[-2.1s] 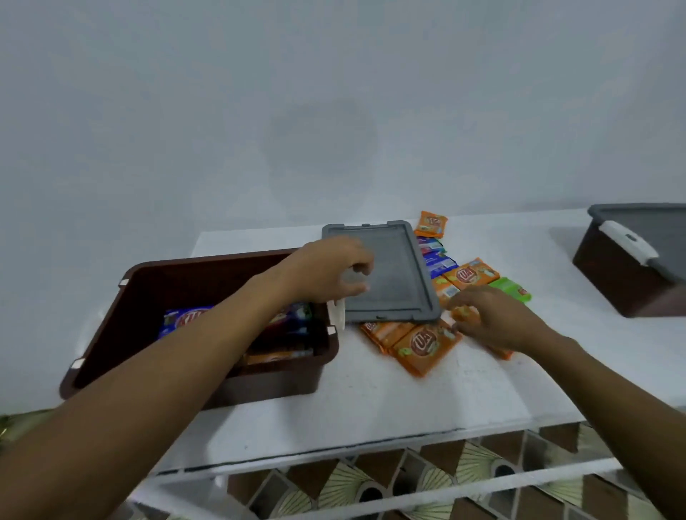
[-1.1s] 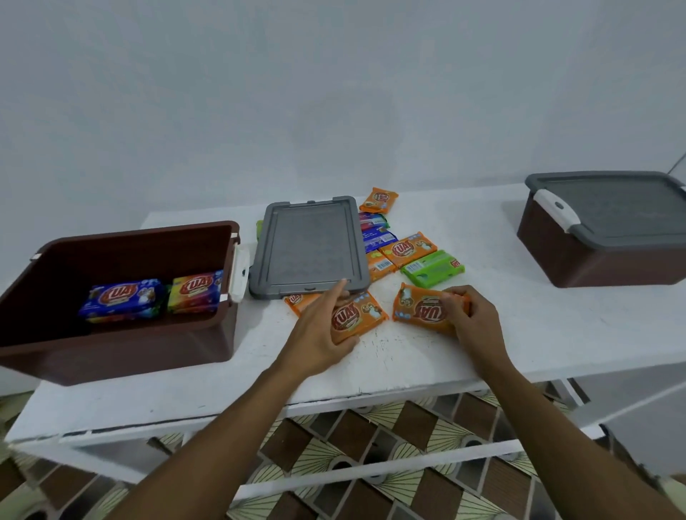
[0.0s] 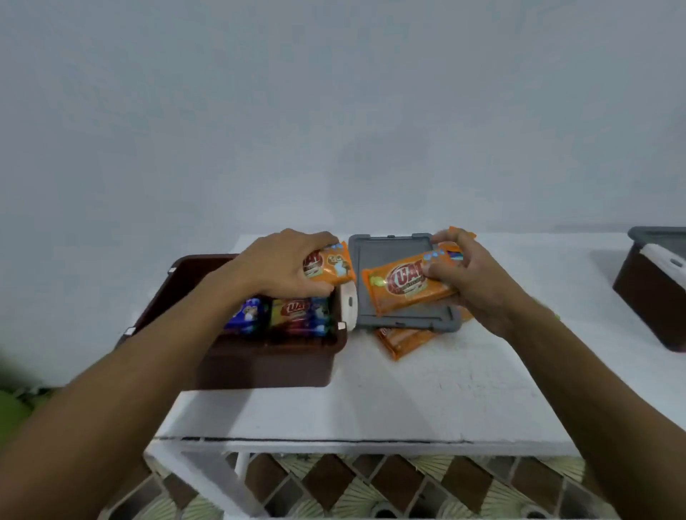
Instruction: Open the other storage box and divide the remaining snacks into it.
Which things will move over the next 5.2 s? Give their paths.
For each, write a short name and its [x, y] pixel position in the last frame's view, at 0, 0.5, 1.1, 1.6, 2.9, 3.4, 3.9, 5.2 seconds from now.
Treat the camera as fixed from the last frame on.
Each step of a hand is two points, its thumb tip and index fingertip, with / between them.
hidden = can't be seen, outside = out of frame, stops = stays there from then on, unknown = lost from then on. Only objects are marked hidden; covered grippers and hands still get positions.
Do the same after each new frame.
orange snack packet: [322, 265] [205, 339] [207, 349] [214, 346] stops
orange snack packet: [407, 281] [275, 334] [280, 347] [287, 345] stops
orange snack packet: [491, 291] [491, 291] [491, 291] [491, 291] [491, 291] [498, 290] [508, 291] [272, 268]
green snack packet: [521, 313] [521, 313] [521, 313] [521, 313] [514, 314] [549, 331] [588, 332] [348, 266]
left hand: [332, 287]/[338, 244] [234, 329]/[232, 335] [225, 342]/[232, 344] [216, 331]/[242, 332] [419, 293]/[418, 283] [506, 319]/[497, 287] [522, 313]/[512, 272] [283, 286]/[280, 255]
right hand: [422, 269]/[425, 251] [287, 320]/[272, 314] [287, 340]/[271, 334] [288, 334]/[284, 319] [503, 339]/[507, 307] [539, 350]/[560, 304] [602, 312]/[600, 319] [354, 252]/[372, 248]

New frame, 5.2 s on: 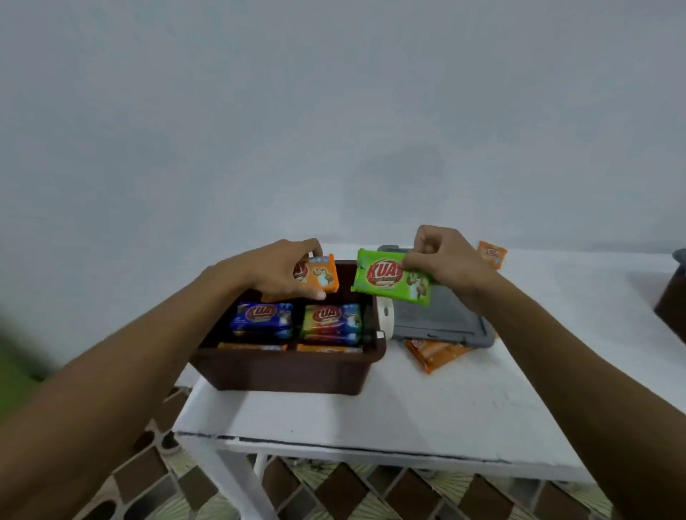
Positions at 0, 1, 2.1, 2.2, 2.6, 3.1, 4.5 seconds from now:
gray plastic box lid: [439, 306] [439, 306] [446, 296] [470, 313] [533, 328] [613, 341] [584, 337]
orange snack packet: [311, 276] [272, 313] [258, 305] stops
green snack packet: [391, 277] [314, 320] [330, 310] stops
left hand: [325, 293]/[322, 263] [277, 320]/[278, 300] [368, 262]/[363, 261] [391, 264]/[387, 262] [444, 268]/[437, 263] [449, 293]/[446, 282] [413, 268]/[428, 258]
right hand: [397, 264]/[417, 260] [315, 327]/[310, 298] [443, 313]/[460, 315] [461, 321]/[489, 312] [503, 318]/[511, 295] [531, 325]/[537, 308] [480, 256]/[486, 253]

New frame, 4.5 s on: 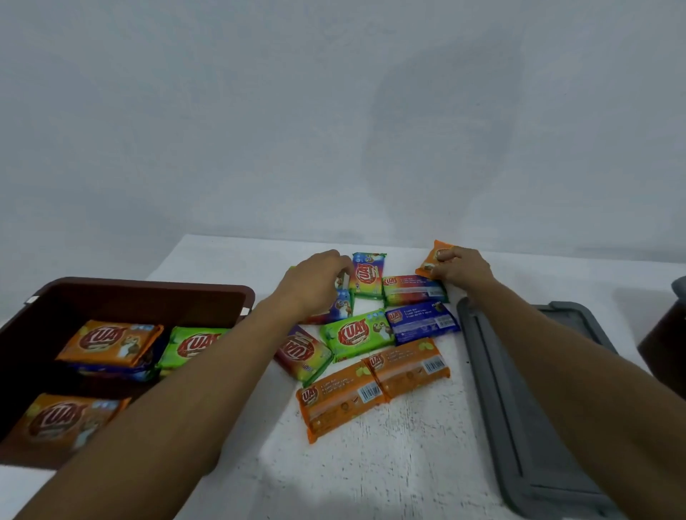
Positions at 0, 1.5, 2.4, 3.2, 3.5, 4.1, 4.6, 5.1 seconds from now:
green snack packet: [357, 335] [340, 270] [94, 324] [43, 411] [33, 415] stops
orange snack packet: [435, 259] [432, 297] [153, 318] [160, 417] [168, 420] stops
rainbow snack packet: [301, 353] [301, 353] [301, 353] [301, 353] [301, 353] [301, 353] [299, 356] [318, 334]
blue snack packet: [421, 321] [421, 321] [421, 321] [421, 321] [421, 321] [421, 321] [407, 324] [426, 319]
left hand: [328, 286]/[350, 272] [344, 269]/[351, 254] [86, 362]/[110, 303] [70, 410]/[92, 392] [107, 365]/[96, 368] [276, 295]/[276, 291] [288, 363]/[324, 340] [327, 336]/[347, 317]
right hand: [425, 267]/[436, 260] [442, 288]/[449, 268] [150, 300]/[141, 284] [161, 401]/[142, 389] [177, 373]/[171, 374] [430, 333]/[403, 329] [410, 332]/[399, 307] [416, 321]/[405, 304]

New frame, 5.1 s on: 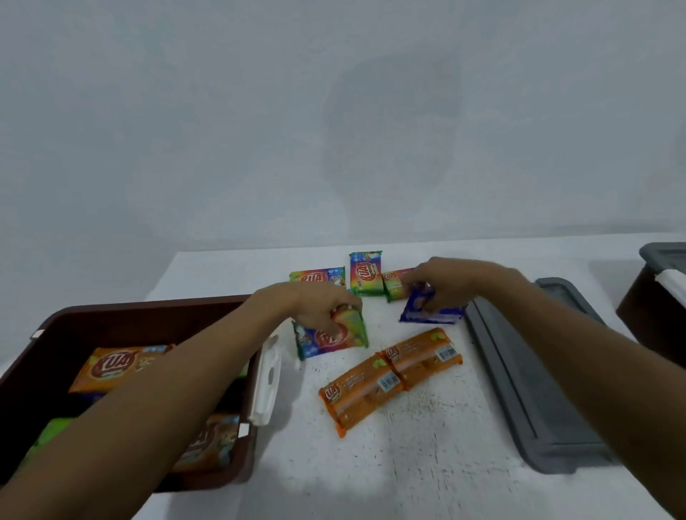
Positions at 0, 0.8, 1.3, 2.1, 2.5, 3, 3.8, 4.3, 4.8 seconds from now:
rainbow snack packet: [331, 333] [165, 303] [86, 366] [107, 368] [101, 370] [92, 369] stops
blue snack packet: [431, 307] [305, 296] [203, 344] [209, 355] [211, 354] [218, 351] stops
orange snack packet: [360, 391] [360, 391] [360, 391] [360, 391] [360, 391] [360, 391] [353, 358] [305, 306] [110, 409]
orange snack packet: [422, 356] [422, 356] [422, 356] [422, 356] [422, 356] [404, 361] [430, 315] [400, 309] [217, 364]
left hand: [341, 334]/[357, 314] [179, 288]/[177, 274] [108, 348]/[92, 341] [111, 387]/[135, 340] [124, 385]/[129, 335] [268, 317]/[265, 302] [371, 354]/[365, 340] [318, 276]/[323, 286] [123, 395]/[123, 385]
right hand: [422, 310]/[409, 295] [320, 280]/[312, 269] [211, 334]/[195, 331] [199, 377]/[187, 335] [200, 371]/[210, 347] [398, 371]/[381, 337] [435, 287]/[433, 308] [390, 291]/[386, 292] [183, 354]/[187, 337]

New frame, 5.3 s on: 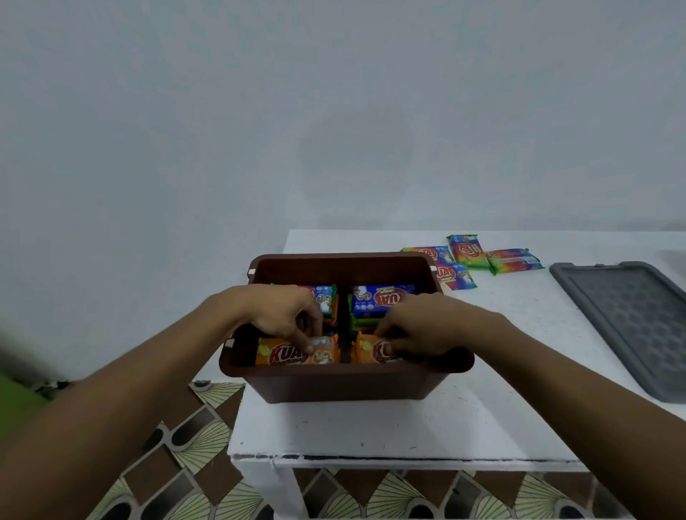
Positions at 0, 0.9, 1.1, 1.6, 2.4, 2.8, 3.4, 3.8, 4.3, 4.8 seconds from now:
left hand: [315, 345]/[320, 340] [315, 336]/[320, 339] [311, 329]/[317, 340] [316, 328]/[319, 339] [318, 319]/[342, 287] [320, 326]/[342, 303] [324, 325]/[343, 301] [322, 341]/[334, 332] [315, 348]/[344, 339] [327, 336]/[336, 336]
right hand: [383, 341]/[371, 332] [382, 328]/[371, 327] [378, 324]/[370, 325] [374, 329]/[372, 326] [359, 315]/[344, 296] [372, 317]/[343, 300] [382, 312]/[344, 294] [366, 338]/[347, 342] [366, 345]/[351, 344] [368, 339]/[349, 337]

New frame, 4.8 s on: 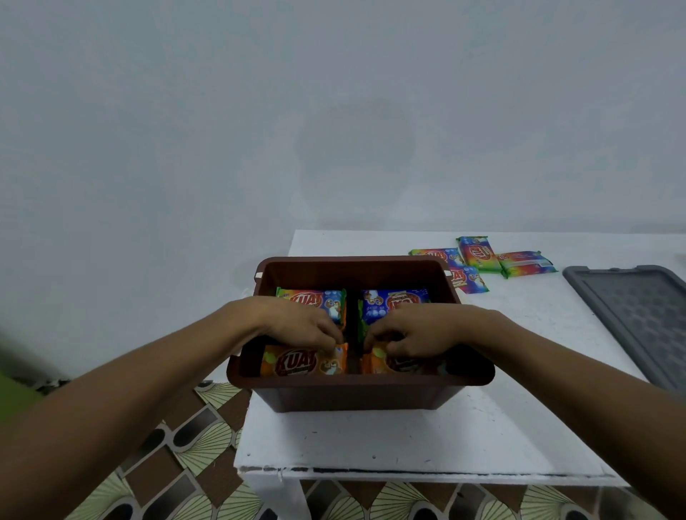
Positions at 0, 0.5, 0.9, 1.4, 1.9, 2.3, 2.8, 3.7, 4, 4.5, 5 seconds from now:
rainbow snack packet: [465, 280] [465, 280] [465, 280] [459, 284] [468, 274] [448, 224] [329, 286] [323, 299] stops
rainbow snack packet: [526, 264] [526, 264] [526, 264] [537, 270] [556, 255] [527, 228] [410, 280] [386, 300] stops
left hand: [337, 343]/[346, 342] [398, 267]/[407, 270] [479, 254]/[484, 250] [459, 298]/[464, 267] [478, 289]/[480, 258] [451, 254]/[456, 208] [333, 313]/[344, 267] [324, 326]/[328, 289] [321, 327]/[328, 285] [324, 326]/[331, 278] [320, 331]/[333, 276]
right hand: [380, 346]/[360, 344] [450, 281]/[441, 286] [532, 284]/[523, 257] [532, 281]/[514, 252] [558, 270]/[549, 245] [528, 242]/[528, 212] [407, 263]/[396, 255] [384, 320]/[385, 286] [387, 324]/[384, 284] [383, 323]/[378, 270] [383, 324]/[380, 275]

